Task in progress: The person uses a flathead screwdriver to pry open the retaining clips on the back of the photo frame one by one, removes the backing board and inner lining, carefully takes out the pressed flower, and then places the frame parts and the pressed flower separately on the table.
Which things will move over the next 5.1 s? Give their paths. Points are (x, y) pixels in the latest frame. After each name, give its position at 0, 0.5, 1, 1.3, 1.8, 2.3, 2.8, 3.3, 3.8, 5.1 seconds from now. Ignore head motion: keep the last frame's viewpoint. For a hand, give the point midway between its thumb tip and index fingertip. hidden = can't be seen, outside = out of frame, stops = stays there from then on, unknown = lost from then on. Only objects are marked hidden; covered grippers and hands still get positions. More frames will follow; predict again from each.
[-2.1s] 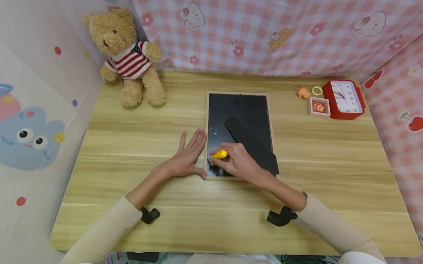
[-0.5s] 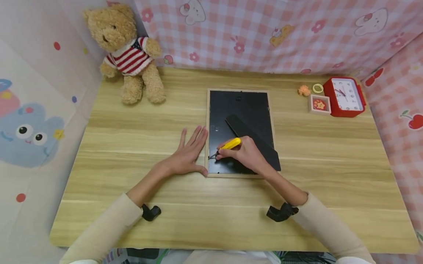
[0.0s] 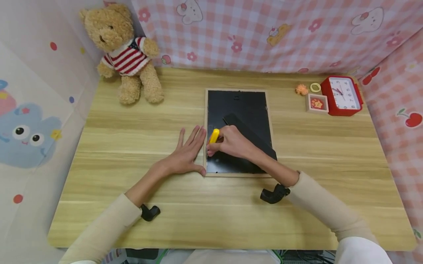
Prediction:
yellow-handled screwdriver: (213, 140) (209, 140) (270, 95) (264, 94) (291, 110) (309, 136) (312, 161) (290, 122) (230, 115) (229, 116)
wooden photo frame: (239, 132) (239, 132) (239, 132) (239, 132) (245, 135) (252, 141) stops
black backing board with stand: (239, 131) (239, 131) (239, 131) (239, 131) (245, 134) (252, 140) stops
left hand: (205, 151) (207, 151) (207, 156) (205, 155) (193, 148) (199, 134) (208, 125) stops
right hand: (208, 147) (206, 146) (260, 91) (254, 93) (282, 112) (300, 140) (301, 162) (280, 112) (224, 116) (221, 115)

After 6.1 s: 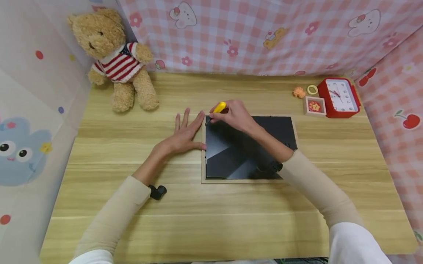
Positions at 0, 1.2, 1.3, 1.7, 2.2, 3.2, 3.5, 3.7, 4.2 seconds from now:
yellow-handled screwdriver: (217, 111) (225, 141) (225, 145) (226, 150) (228, 152) (221, 146) (221, 149) (213, 148) (213, 147)
left hand: (205, 130) (204, 143) stops
right hand: (209, 116) (217, 143) (218, 146) (218, 150) (220, 151) (212, 148) (211, 151) (205, 151) (205, 151)

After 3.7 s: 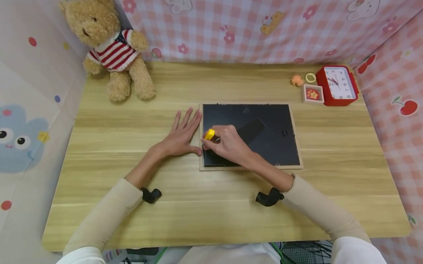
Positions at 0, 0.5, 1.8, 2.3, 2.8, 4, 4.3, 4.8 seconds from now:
yellow-handled screwdriver: (209, 136) (209, 135) (338, 137) (340, 138) stops
wooden photo frame: (249, 136) (249, 136) (249, 136) (249, 136) (250, 138) (241, 139) (234, 136) (226, 130)
black backing board with stand: (249, 135) (249, 135) (249, 135) (249, 135) (250, 137) (241, 139) (234, 135) (225, 130)
left hand: (203, 133) (201, 134) (203, 132) (204, 133) (214, 101) (206, 139) (201, 137) (191, 123)
right hand: (202, 141) (202, 140) (329, 137) unknown

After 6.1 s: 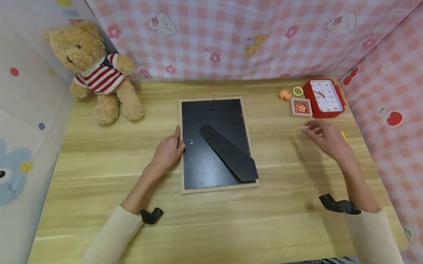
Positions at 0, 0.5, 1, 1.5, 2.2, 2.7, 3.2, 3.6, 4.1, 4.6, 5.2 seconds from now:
black backing board with stand: (216, 143) (216, 143) (217, 141) (216, 138) (231, 133) (280, 140) (305, 165) (306, 170) (313, 166) (315, 165) (316, 165)
left hand: (180, 133) (182, 131) (183, 131) (187, 132) (196, 126) (244, 136) (268, 155) (271, 160) (278, 167) (282, 170) (209, 125)
right hand: (286, 130) (224, 136) (219, 133) (221, 130) (260, 127) (300, 140) (325, 156) (326, 159) (329, 152) (326, 151) (254, 142)

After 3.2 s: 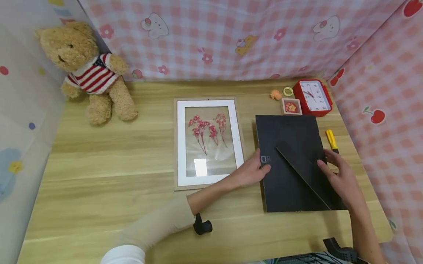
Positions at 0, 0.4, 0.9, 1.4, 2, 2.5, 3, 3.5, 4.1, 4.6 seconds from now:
black backing board with stand: (295, 162) (296, 167) (303, 163) stops
slender pale pink pressed flower: (221, 125) (221, 125) (221, 125) (221, 125) (221, 125) (221, 125) (220, 124) (238, 105) (261, 93) (262, 92)
left hand: (260, 153) (263, 158) (270, 165) (273, 167) (202, 124) (181, 132) stops
right hand: (314, 153) (315, 156) (318, 150) (315, 149) (246, 141) (224, 145) (227, 146) (243, 124) (264, 110) (257, 109)

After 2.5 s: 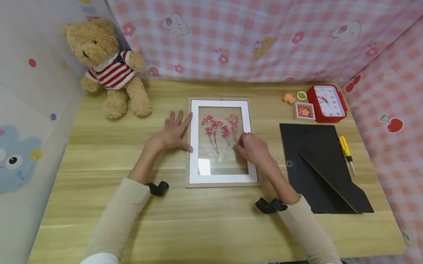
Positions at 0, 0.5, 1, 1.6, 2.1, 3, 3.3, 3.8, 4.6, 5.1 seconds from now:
slender pale pink pressed flower: (234, 125) (232, 125) (252, 106) (274, 95) stops
small pink pressed flower: (226, 133) (226, 133) (226, 133) (226, 133) (226, 133) (226, 133) (226, 131) (231, 124) (267, 93) (266, 95)
right hand: (236, 146) (238, 146) (256, 125) (276, 113) (270, 112) (231, 145) (230, 143) (236, 135) (268, 106) (243, 117)

